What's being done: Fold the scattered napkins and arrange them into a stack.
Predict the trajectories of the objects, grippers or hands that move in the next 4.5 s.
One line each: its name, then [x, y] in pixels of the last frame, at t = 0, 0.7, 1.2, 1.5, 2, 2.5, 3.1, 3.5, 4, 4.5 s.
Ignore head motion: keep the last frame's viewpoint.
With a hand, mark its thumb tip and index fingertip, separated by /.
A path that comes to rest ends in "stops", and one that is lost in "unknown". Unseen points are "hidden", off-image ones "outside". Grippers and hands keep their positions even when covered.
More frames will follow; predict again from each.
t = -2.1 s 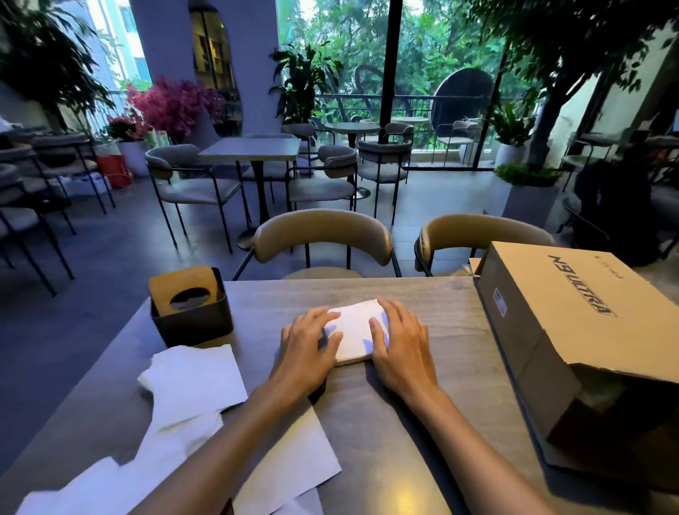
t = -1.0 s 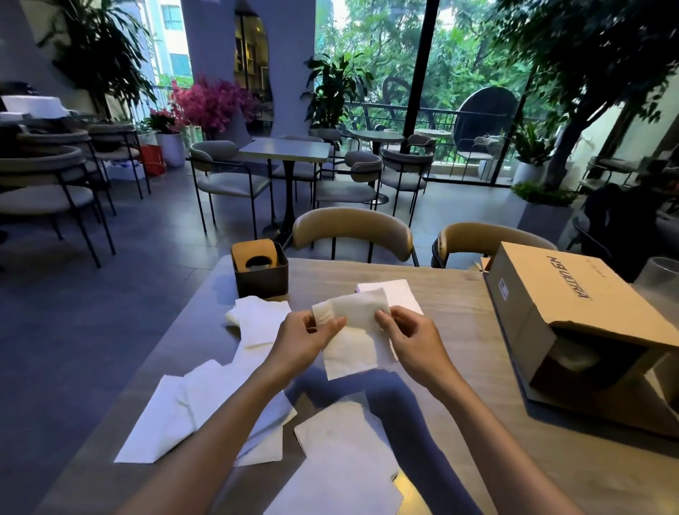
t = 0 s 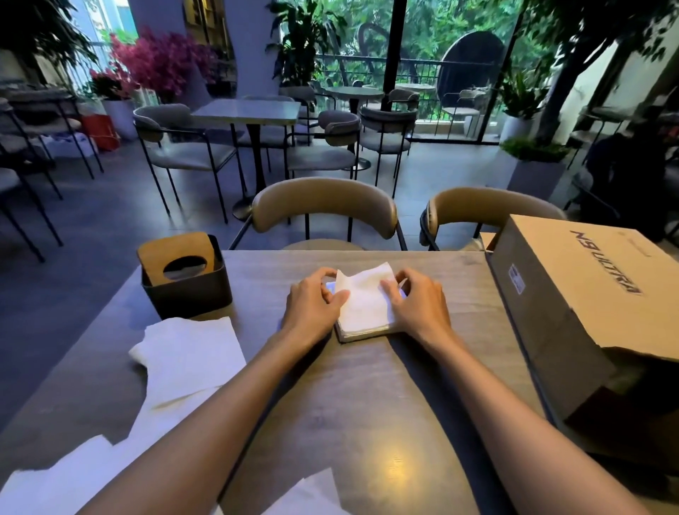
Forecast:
white paper napkin: [366, 298] [362, 307] [359, 307] [368, 328] stops
white paper napkin: [309, 497] [309, 497] [309, 497] [309, 497] [308, 411] [331, 381] [341, 369] [325, 357] [334, 354] [340, 360]
left hand: [345, 287]/[338, 269] [360, 310]/[355, 279] [352, 313]/[348, 290] [339, 470]/[319, 445] [291, 463]/[281, 415] [292, 410]/[268, 367] [305, 395]/[293, 367] [302, 373]/[297, 346] [313, 390]/[300, 345] [307, 371]/[304, 340]
right hand: [384, 277]/[390, 286] [371, 302]/[369, 277] [375, 303]/[379, 275] [342, 405]/[341, 374] [312, 468]/[324, 475] [350, 402]/[354, 380] [357, 390]/[372, 370] [346, 386]/[334, 399] [367, 360]/[381, 323] [382, 359]/[388, 343]

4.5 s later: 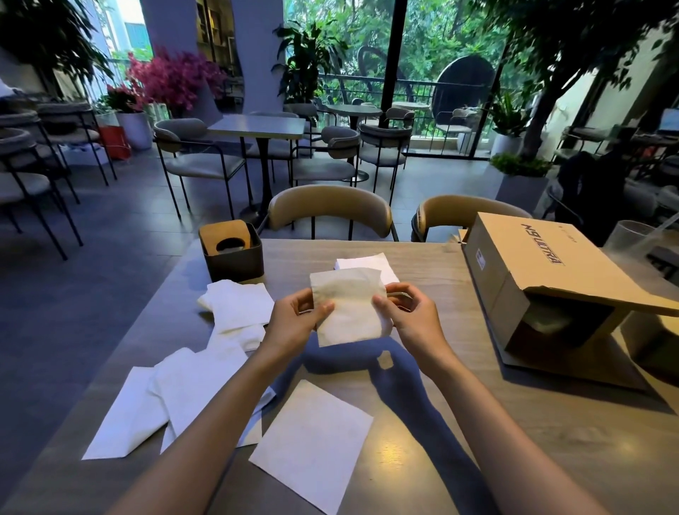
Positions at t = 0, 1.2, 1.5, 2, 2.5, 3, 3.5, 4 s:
white paper napkin: [349, 306] [367, 272] stops
white paper napkin: [312, 444] [312, 444] [312, 444] [312, 444] [312, 444] [312, 444] [312, 444] [314, 415]
left hand: [329, 305]/[325, 288] [351, 268]/[340, 253] [351, 269]/[339, 252] [359, 263]/[354, 253] [363, 277]/[362, 259] [363, 272]/[360, 254] [340, 319]/[348, 310] [318, 321]/[327, 336]
right hand: [378, 297]/[383, 289] [389, 258]/[390, 255] [384, 260]/[386, 255] [381, 262]/[387, 257] [375, 274]/[372, 257] [380, 266]/[380, 244] [339, 349]/[355, 353] [341, 360]/[350, 362]

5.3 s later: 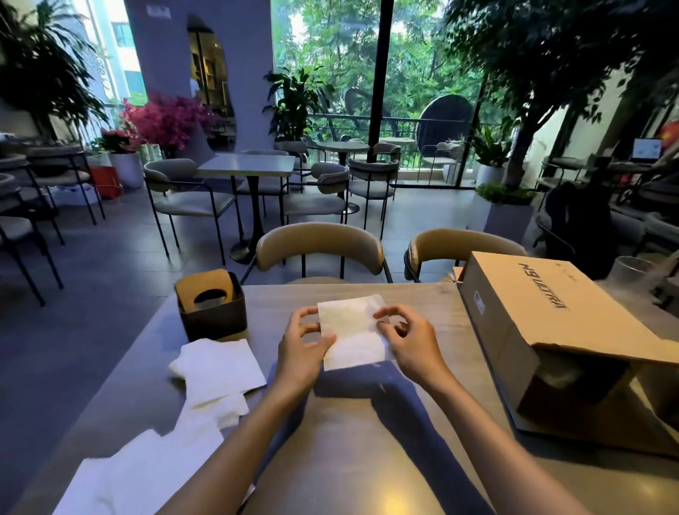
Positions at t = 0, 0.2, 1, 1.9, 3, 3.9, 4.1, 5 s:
white paper napkin: [353, 332] [358, 318] [356, 326] [358, 329] [363, 322] [363, 322] [363, 322] hidden
white paper napkin: hidden hidden hidden hidden [175, 501] [297, 387] [326, 383] [360, 318]
left hand: [333, 333]/[319, 310] [340, 317]/[326, 297] [346, 319]/[327, 297] [357, 323]/[350, 305] [186, 449]/[173, 422] [271, 370]/[271, 361] [299, 375]/[296, 366] [341, 308]/[332, 296]
right hand: [380, 322]/[376, 314] [379, 307]/[376, 297] [375, 310]/[374, 304] [372, 320]/[374, 301] [207, 471]/[233, 464] [327, 365]/[321, 366] [353, 363]/[353, 370] [382, 298]/[385, 305]

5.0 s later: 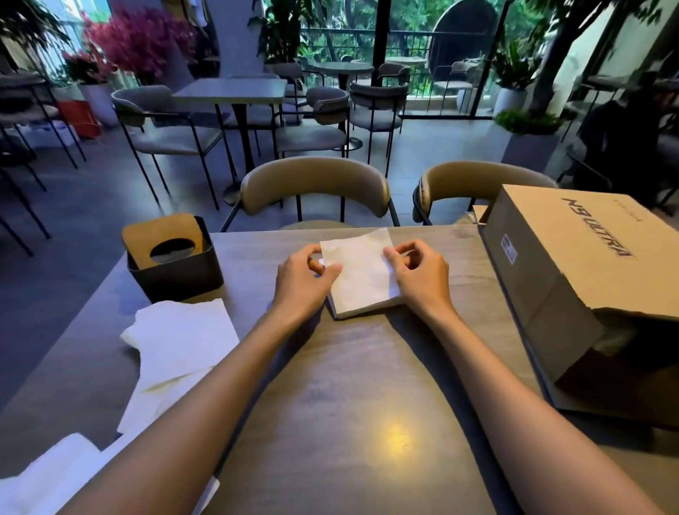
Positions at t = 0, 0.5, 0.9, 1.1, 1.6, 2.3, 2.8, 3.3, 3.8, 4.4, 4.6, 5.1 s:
white paper napkin: outside outside outside outside outside outside outside outside [177, 447] [348, 308] [366, 281] [365, 260]
left hand: [336, 259]/[325, 244] [334, 266]/[317, 235] [349, 271]/[349, 247] [347, 280]/[351, 253] [349, 284]/[349, 255] [318, 327]/[322, 314] [162, 394]/[159, 384] [137, 407]/[138, 410] [211, 352]/[215, 343] [322, 296]/[319, 286] [328, 276]/[327, 266] [336, 261]/[326, 242]
right hand: [387, 246]/[392, 254] [387, 257]/[393, 256] [376, 267]/[373, 249] [368, 281]/[362, 253] [371, 277]/[374, 251] [352, 339]/[368, 353] [176, 452]/[202, 435] [189, 434]/[202, 433] [287, 361]/[300, 358] [391, 271]/[388, 280] [403, 248]/[399, 259] [394, 238]/[394, 248]

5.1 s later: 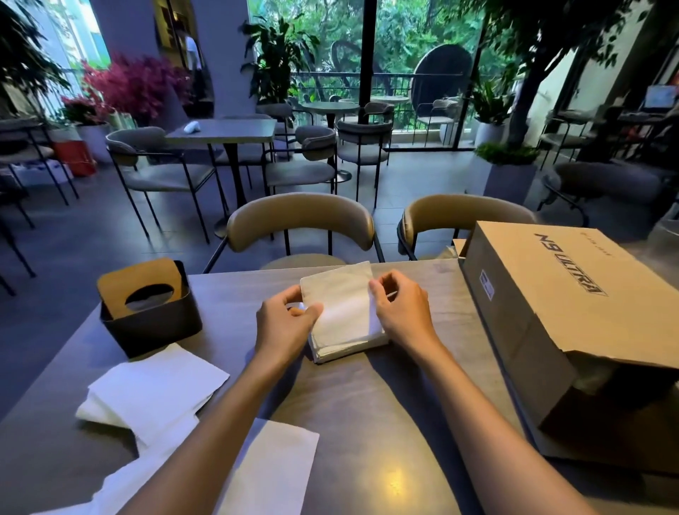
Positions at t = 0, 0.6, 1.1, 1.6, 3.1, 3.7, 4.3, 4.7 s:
white paper napkin: [341, 305] [342, 319] [342, 322] [335, 327] [335, 327] hidden hidden hidden
white paper napkin: [273, 470] [273, 470] [273, 470] [273, 470] [319, 415] [341, 306] [340, 318] [341, 323]
left hand: [316, 303]/[305, 284] [321, 310]/[299, 276] [338, 320]/[333, 292] [310, 363]/[313, 346] [284, 378]/[293, 382] [322, 300]/[317, 298] [333, 314]/[306, 284] [337, 316]/[336, 291]
right hand: [372, 278]/[373, 288] [365, 288]/[374, 287] [350, 312]/[352, 289] [340, 345]/[337, 324] [333, 386]/[335, 386] [362, 283]/[365, 291] [357, 298]/[371, 288] [351, 316]/[348, 290]

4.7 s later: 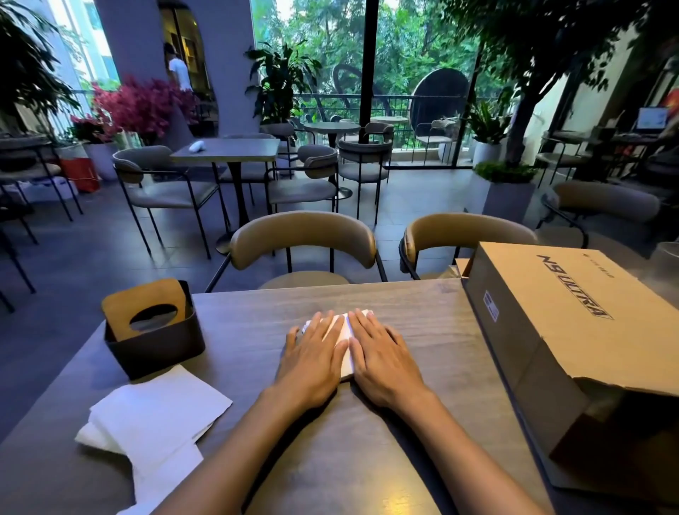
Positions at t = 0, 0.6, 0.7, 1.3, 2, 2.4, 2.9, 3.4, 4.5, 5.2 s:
white paper napkin: outside outside outside [216, 513] [285, 401] [328, 369] [350, 335] [347, 335] [340, 345] [338, 340]
left hand: [341, 337]/[340, 311] [321, 336]/[325, 326] [300, 351]/[308, 349] [192, 495]/[180, 487] [225, 450]/[232, 426] [279, 392]/[286, 398] [317, 333]/[315, 319] [316, 327]/[312, 316] [332, 346]/[330, 315] [324, 354]/[327, 328]
right hand: [355, 337]/[351, 310] [367, 327]/[372, 306] [381, 334]/[374, 324] outside [311, 408]/[314, 401] [357, 354]/[363, 342] [374, 301]/[375, 306] [361, 300]/[363, 307] [348, 336]/[344, 310] [352, 326]/[365, 287]

